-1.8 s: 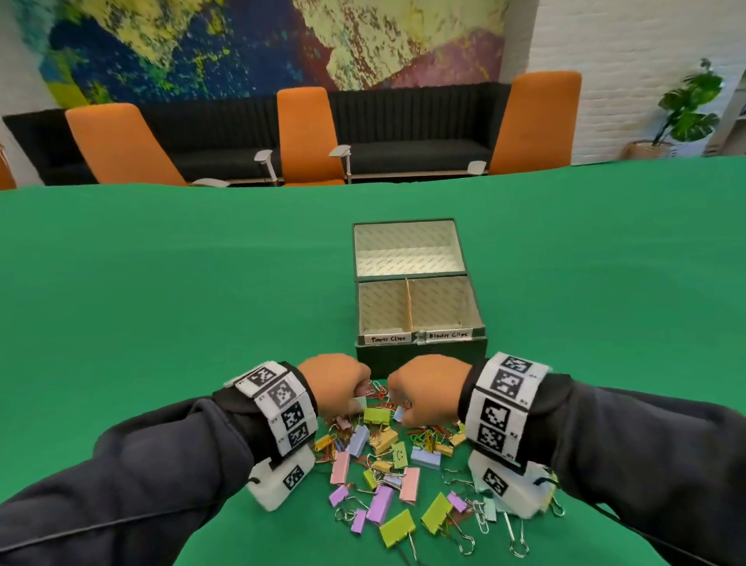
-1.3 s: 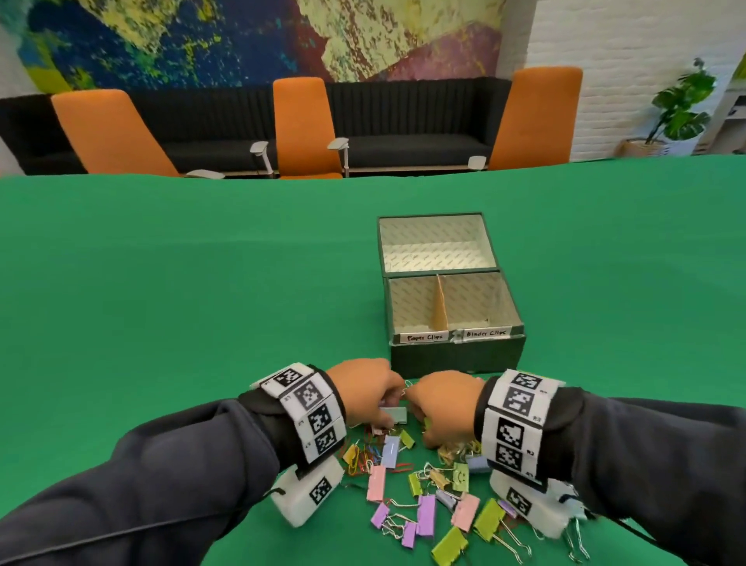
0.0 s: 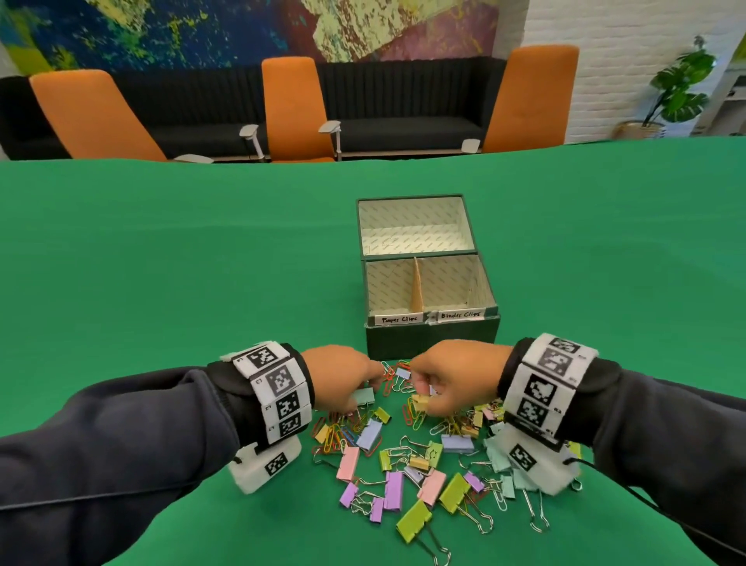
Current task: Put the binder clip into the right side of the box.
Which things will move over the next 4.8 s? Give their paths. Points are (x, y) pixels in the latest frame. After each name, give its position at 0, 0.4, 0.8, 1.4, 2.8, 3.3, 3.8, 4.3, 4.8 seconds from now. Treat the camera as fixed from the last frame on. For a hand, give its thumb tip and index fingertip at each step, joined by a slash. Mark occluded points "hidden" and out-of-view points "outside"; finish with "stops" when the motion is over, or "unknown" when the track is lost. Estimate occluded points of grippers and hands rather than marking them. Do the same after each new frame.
mint green binder clip: (364, 396) (369, 367) (398, 339) hidden hidden hidden hidden hidden hidden
yellow binder clip: (420, 403) (475, 357) (464, 325) (417, 372) hidden hidden hidden hidden hidden
lime green binder clip: hidden (512, 378) (493, 349) (436, 387) hidden hidden hidden hidden hidden
left hand: (358, 401)/(375, 385) (371, 369)/(380, 363) (401, 350)/(417, 329) (413, 333)/(453, 359) (327, 389)/(353, 373) (340, 382)/(353, 364) (358, 382)/(357, 375) (382, 440)/(374, 409) (382, 421)/(367, 415)
right hand: (419, 402)/(420, 394) (470, 372)/(481, 372) (457, 337)/(473, 339) (420, 366)/(423, 358) (384, 401)/(359, 381) (412, 407)/(410, 390) (414, 336)/(402, 343) (394, 394)/(392, 376) (409, 391)/(404, 376)

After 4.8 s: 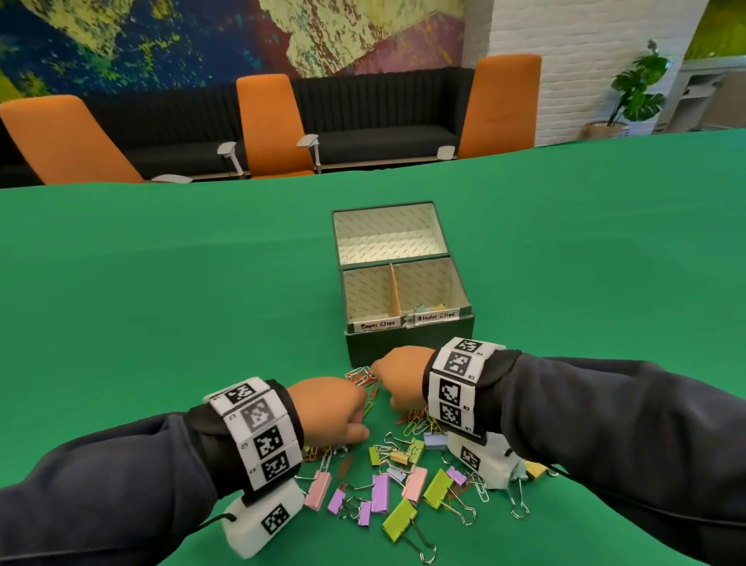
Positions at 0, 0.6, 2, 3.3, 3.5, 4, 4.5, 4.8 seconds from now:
left hand: (366, 425)/(351, 420) (402, 347)/(434, 386) (441, 366)/(456, 369) (425, 380)/(413, 369) (424, 386)/(411, 380) (400, 347)/(418, 346) (423, 269)/(421, 260) (405, 344)/(416, 345)
right hand: (392, 393)/(386, 380) (448, 335)/(450, 345) (496, 390)/(502, 382) (479, 392)/(465, 369) (469, 408)/(462, 384) (465, 349)/(454, 348) (447, 259)/(451, 263) (433, 267)/(429, 262)

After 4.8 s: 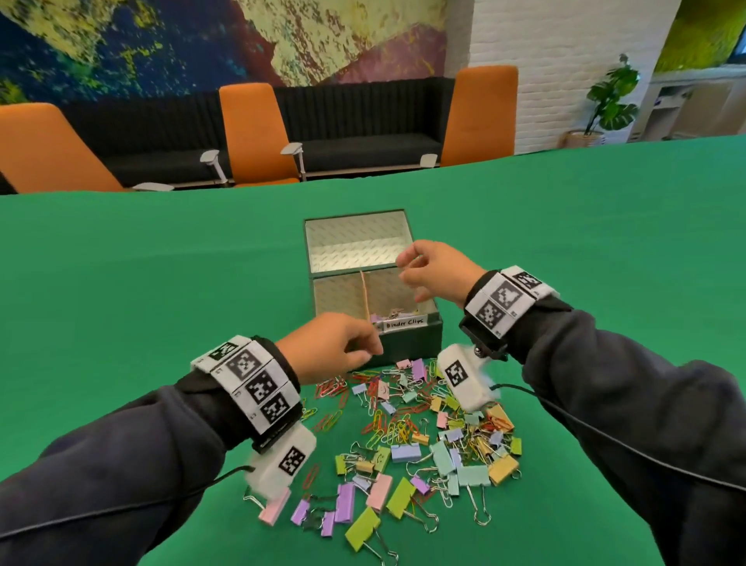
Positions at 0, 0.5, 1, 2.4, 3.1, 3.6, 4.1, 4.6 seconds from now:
left hand: (371, 351)/(383, 352) (375, 409)/(379, 395) (359, 397)/(372, 389) (391, 363)/(383, 363) (394, 278)/(391, 273) (382, 284)/(386, 272) (334, 405)/(361, 389) (344, 397)/(353, 389)
right hand: (400, 274)/(396, 269) (428, 391)/(418, 391) (429, 410)/(434, 396) (426, 368)/(418, 358) (415, 296)/(419, 280) (429, 302)/(420, 300) (423, 384)/(410, 379) (434, 401)/(425, 380)

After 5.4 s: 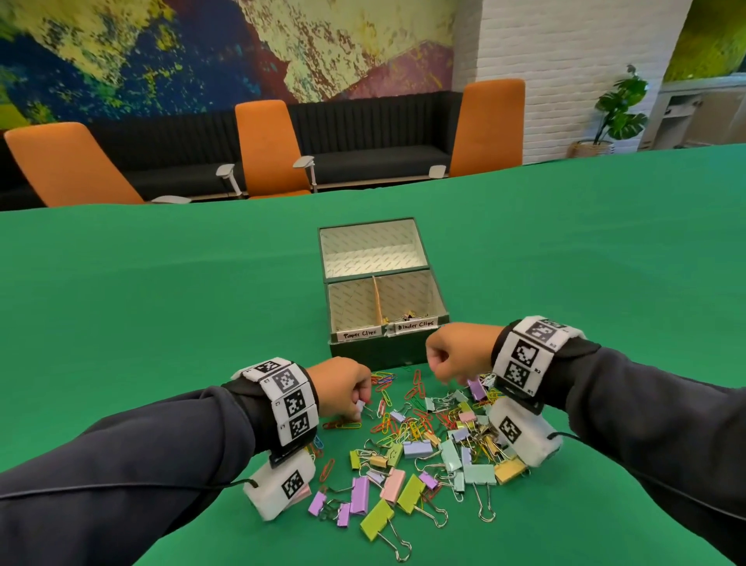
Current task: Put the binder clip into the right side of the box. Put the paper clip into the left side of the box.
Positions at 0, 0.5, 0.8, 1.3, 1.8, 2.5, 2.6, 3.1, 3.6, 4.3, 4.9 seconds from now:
left hand: (363, 412)/(369, 399) (359, 401)/(373, 377) (363, 360)/(379, 365) (397, 330)/(400, 315) (359, 314)/(362, 309) (356, 319)/(364, 307) (383, 317)/(388, 294) (470, 377)/(468, 359) (475, 376)/(472, 366) (457, 363)/(448, 371) (451, 348)/(445, 349)
right hand: (438, 368)/(438, 374) (426, 332)/(425, 336) (422, 296)/(421, 301) (459, 330)/(459, 326) (432, 343)/(427, 332) (490, 373)/(483, 363) (484, 373)/(479, 364) (503, 369)/(481, 340) (507, 370)/(496, 369) (464, 344)/(464, 338) (461, 340)/(459, 328)

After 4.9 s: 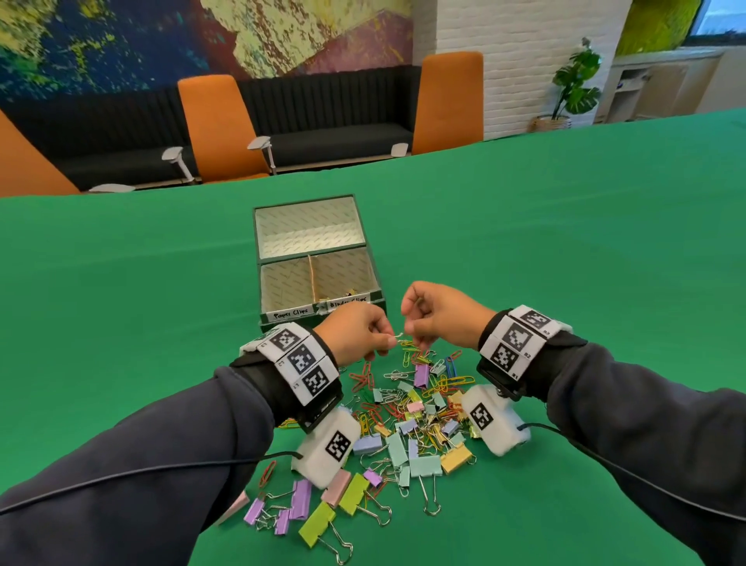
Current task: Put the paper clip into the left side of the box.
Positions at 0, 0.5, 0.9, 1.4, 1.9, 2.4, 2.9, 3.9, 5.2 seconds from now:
purple binder clip: (421, 375) (424, 368) (402, 319) (376, 313) (341, 288) (361, 288) stops
left hand: (397, 338)/(391, 339) (350, 348)/(372, 349) (370, 341)/(384, 336) (371, 324)/(384, 335) (325, 299)/(344, 296) (329, 263)/(326, 243) (388, 356)/(397, 353) (406, 388)/(410, 381) (397, 387)/(403, 375)
right hand: (408, 328)/(405, 316) (425, 374)/(417, 354) (399, 316)/(376, 316) (426, 354)/(424, 340) (433, 358)/(433, 344) (362, 251)/(358, 236) (454, 371)/(447, 363) (448, 365)/(424, 353) (446, 408)/(457, 396)

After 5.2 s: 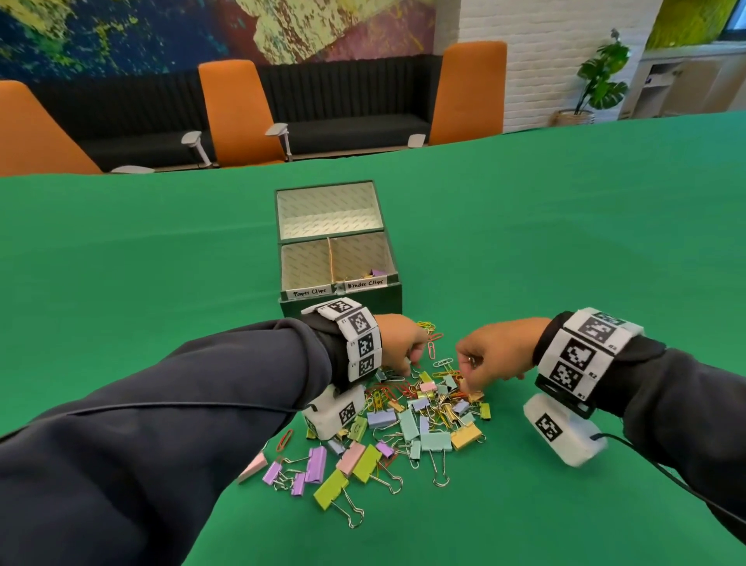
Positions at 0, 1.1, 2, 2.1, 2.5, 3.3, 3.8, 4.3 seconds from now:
yellow binder clip: hidden (456, 375) (410, 294) (399, 274) (351, 270) hidden hidden hidden
left hand: (410, 368)/(416, 357) (348, 319)/(360, 319) (344, 248)/(346, 242) (345, 244)/(349, 233) (325, 290)/(335, 281) (336, 378)/(340, 371) (359, 391)/(362, 383) (340, 283)/(340, 269)
right hand: (458, 388)/(469, 378) (442, 348)/(426, 338) (411, 281)/(411, 285) (402, 262)/(400, 262) (356, 221)/(359, 222) (380, 380)/(375, 370) (410, 330)/(405, 320) (374, 243)/(372, 230)

